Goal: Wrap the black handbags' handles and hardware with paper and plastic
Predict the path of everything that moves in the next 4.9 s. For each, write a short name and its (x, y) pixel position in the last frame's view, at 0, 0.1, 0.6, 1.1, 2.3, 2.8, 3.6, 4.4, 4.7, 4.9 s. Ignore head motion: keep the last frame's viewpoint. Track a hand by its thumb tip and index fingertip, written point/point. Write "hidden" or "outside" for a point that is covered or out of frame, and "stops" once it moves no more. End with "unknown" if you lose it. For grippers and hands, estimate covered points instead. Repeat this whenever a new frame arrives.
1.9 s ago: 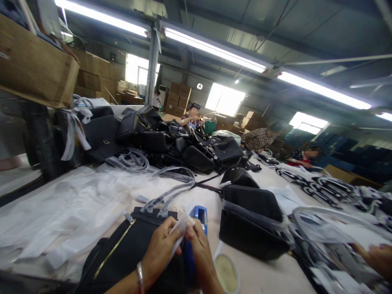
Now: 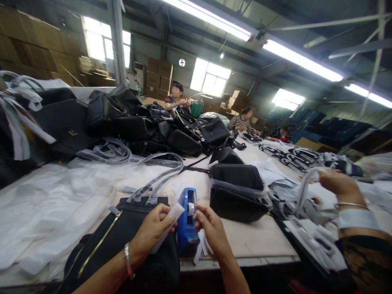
right hand: (198, 212)/(194, 209) (206, 214)/(204, 218) (196, 228)/(195, 237) (197, 247)/(195, 254) (197, 250)/(196, 253) (198, 246)/(199, 254) (199, 245)/(199, 255) (192, 256)/(197, 266) (192, 233)/(190, 240) (186, 220)/(182, 224)

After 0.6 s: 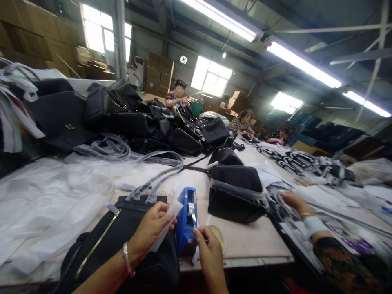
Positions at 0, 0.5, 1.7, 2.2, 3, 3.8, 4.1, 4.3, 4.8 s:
white paper wrap around a strap: (168, 221) (168, 222) (168, 226) (171, 226) (170, 228) (169, 228) (171, 226) (174, 222) (177, 219)
left hand: (177, 210)/(173, 213) (177, 210)/(174, 212) (176, 214)/(173, 218) (180, 215)/(177, 219) (179, 215)/(177, 220) (178, 215)/(175, 219) (180, 213)/(177, 218) (181, 215)/(178, 219) (182, 219)/(181, 222)
right hand: (197, 229)/(195, 239) (198, 249)/(195, 255) (198, 252)/(195, 254) (199, 248)/(199, 256) (199, 246)/(199, 256) (192, 257)/(196, 267) (194, 235)/(191, 241) (188, 221)/(184, 226) (189, 219)/(189, 208)

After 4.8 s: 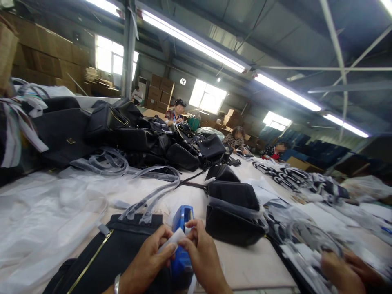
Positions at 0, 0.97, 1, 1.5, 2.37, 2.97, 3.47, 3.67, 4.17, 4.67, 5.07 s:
white paper wrap around a strap: (173, 242) (164, 240) (164, 241) (168, 242) (155, 245) (153, 249) (159, 247) (158, 246) (159, 246) (159, 246) (163, 245)
left hand: (178, 241)/(177, 245) (168, 228)/(168, 238) (169, 228)/(168, 238) (172, 238)/(173, 239) (160, 245)/(167, 246) (163, 244)/(164, 247) (168, 244)/(166, 250) (167, 243)/(165, 247) (167, 242)/(166, 247) (167, 242)/(167, 247) (169, 242)/(168, 253)
right hand: (185, 241)/(186, 229) (180, 224)/(178, 214) (182, 224)/(179, 214) (172, 227)/(171, 232) (159, 248)/(164, 233) (155, 290)/(165, 247) (194, 258)/(192, 263) (194, 256)/(193, 265) (198, 279)/(197, 291) (196, 278)/(194, 288) (184, 282)/outside

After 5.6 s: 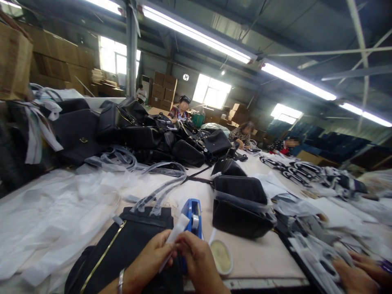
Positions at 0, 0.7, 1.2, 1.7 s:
white paper wrap around a strap: (175, 236) (176, 241) (179, 235) (167, 244)
left hand: (182, 240)/(183, 244) (179, 252)/(186, 245) (184, 235)/(182, 249) (174, 228)/(177, 240)
right hand: (180, 245)/(175, 249) (183, 247)/(178, 226) (182, 247)/(184, 213) (177, 240)/(174, 220)

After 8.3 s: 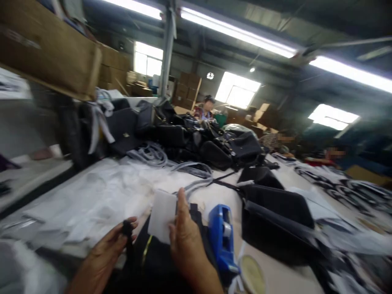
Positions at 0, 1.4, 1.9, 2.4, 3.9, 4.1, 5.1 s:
white wrapping paper sheet: (162, 216) (132, 236) (135, 232) (138, 233) (146, 236) (143, 236) (136, 236)
black strap with gold buckle: hidden (122, 248) (121, 244) (121, 245) (133, 235) (130, 236) (132, 230)
right hand: (174, 227)/(176, 203) (147, 232)/(143, 235) (152, 233)/(144, 232) unknown

